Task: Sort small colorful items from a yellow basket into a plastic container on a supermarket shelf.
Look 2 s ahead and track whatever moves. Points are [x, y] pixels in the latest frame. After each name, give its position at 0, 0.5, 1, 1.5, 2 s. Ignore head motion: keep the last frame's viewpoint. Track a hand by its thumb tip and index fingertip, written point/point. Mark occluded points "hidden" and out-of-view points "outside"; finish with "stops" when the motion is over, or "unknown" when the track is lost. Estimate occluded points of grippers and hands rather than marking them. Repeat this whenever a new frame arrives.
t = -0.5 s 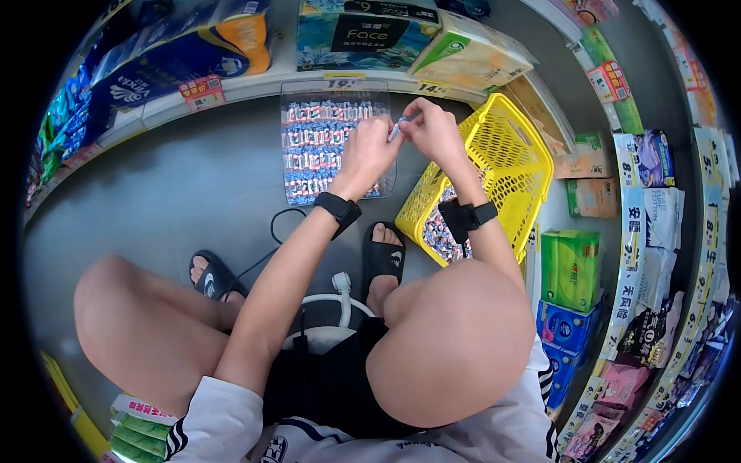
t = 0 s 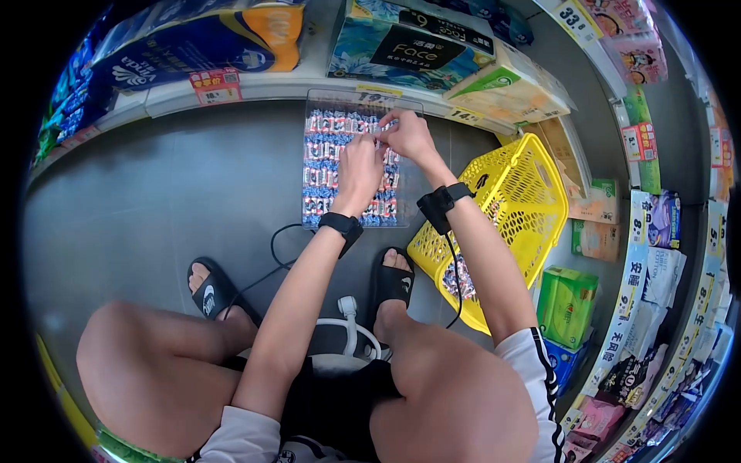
small blue and white wrapped candy: [380, 135] [366, 124] stops
left hand: [381, 145]/[373, 139] [366, 141]/[361, 126] [358, 145]/[360, 126] [349, 157]/[351, 126] [353, 154]/[357, 123]
right hand: [377, 134]/[383, 125] [367, 127]/[368, 117] [362, 119]/[365, 110] [364, 126]/[364, 120] [364, 124]/[367, 119]

